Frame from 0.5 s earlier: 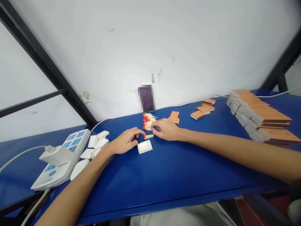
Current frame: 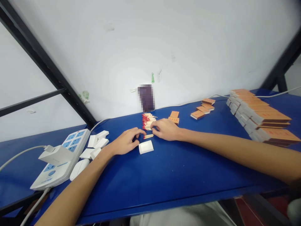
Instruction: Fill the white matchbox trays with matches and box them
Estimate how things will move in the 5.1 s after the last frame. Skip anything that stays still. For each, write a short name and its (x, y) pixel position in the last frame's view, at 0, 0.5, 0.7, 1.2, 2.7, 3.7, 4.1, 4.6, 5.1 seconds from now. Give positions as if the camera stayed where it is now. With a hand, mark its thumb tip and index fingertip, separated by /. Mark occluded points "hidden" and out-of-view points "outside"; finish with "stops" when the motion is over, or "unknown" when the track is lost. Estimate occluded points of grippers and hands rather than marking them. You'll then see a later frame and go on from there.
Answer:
left hand: (137, 141)/(146, 136) (140, 134)/(146, 130) (140, 135)/(147, 130) (141, 135)/(146, 130) (140, 136)/(145, 132) (140, 137)/(147, 132) (140, 137)/(147, 131) (139, 138)/(146, 133) (139, 138)/(146, 134)

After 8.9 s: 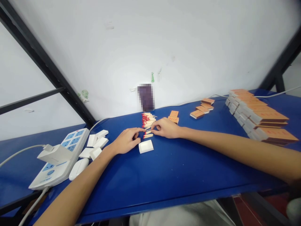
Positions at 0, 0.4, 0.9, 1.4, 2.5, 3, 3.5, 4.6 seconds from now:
left hand: (139, 139)/(146, 132) (139, 139)/(146, 132) (139, 139)/(146, 132) (139, 139)/(146, 132) (138, 137)/(146, 130) (139, 137)/(146, 132) (145, 137)/(146, 134) (145, 137)/(145, 138)

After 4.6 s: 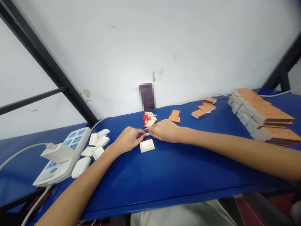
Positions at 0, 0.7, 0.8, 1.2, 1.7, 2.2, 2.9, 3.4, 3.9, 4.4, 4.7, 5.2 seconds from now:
white matchbox tray: (147, 146) (147, 146) (147, 146) (147, 146) (147, 146) (147, 146) (147, 146) (148, 147) (148, 146) (149, 146) (153, 145) (158, 145)
small bunch of red-tipped matches: (148, 134) (147, 134) (147, 133) (147, 133) (147, 132) (147, 132) (148, 144) (147, 147) (147, 146) (149, 146) (154, 147) (159, 147)
left hand: (146, 136)/(146, 137) (144, 135)/(145, 135) (144, 134)/(144, 135) (146, 134)/(143, 135) (146, 134)/(143, 136) (146, 135)/(143, 137) (147, 146)/(141, 151) (146, 153)/(143, 150) (146, 151)/(144, 150) (149, 151)/(146, 149) (153, 152)/(149, 150) (156, 145)/(152, 140)
right hand: (151, 134)/(153, 134) (150, 134)/(154, 134) (150, 134)/(153, 133) (151, 133)/(152, 132) (150, 134)/(151, 131) (150, 134)/(151, 131) (151, 146)/(153, 148) (153, 145)/(155, 149) (151, 147)/(155, 149) (152, 145)/(153, 148) (156, 143)/(156, 147) (154, 125)/(153, 127)

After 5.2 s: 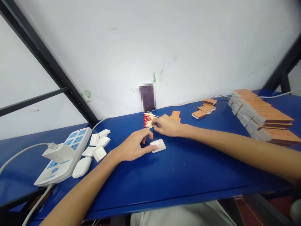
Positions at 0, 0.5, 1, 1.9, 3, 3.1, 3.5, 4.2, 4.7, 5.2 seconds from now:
left hand: (156, 146)/(152, 141) (142, 133)/(145, 131) (143, 133)/(145, 127) (143, 133)/(145, 128) (144, 134)/(146, 132) (144, 134)/(146, 132) (145, 134)/(145, 133) (147, 133)/(147, 130) (144, 134)/(149, 133) (143, 135)/(145, 137)
right hand: (155, 126)/(153, 127) (156, 128)/(151, 128) (156, 129)/(149, 128) (155, 129)/(149, 127) (154, 130)/(150, 130) (154, 130)/(150, 131) (154, 128)/(154, 130) (153, 132)/(152, 133) (154, 131)/(153, 133) (155, 134)/(153, 135)

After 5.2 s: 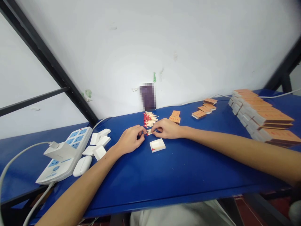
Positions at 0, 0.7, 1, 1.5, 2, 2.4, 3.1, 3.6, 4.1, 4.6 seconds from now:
left hand: (143, 135)/(145, 136) (143, 136)/(145, 136) (143, 136)/(145, 135) (142, 136)/(144, 134) (142, 136)/(145, 135) (141, 134)/(144, 132) (141, 135)/(145, 133) (142, 134)/(145, 129) (142, 134)/(147, 126) (143, 134)/(147, 127)
right hand: (156, 134)/(153, 135) (155, 134)/(151, 135) (154, 134)/(150, 134) (155, 134)/(151, 134) (154, 133)/(150, 133) (154, 133)/(151, 134) (154, 132)/(149, 132) (154, 131)/(149, 126) stops

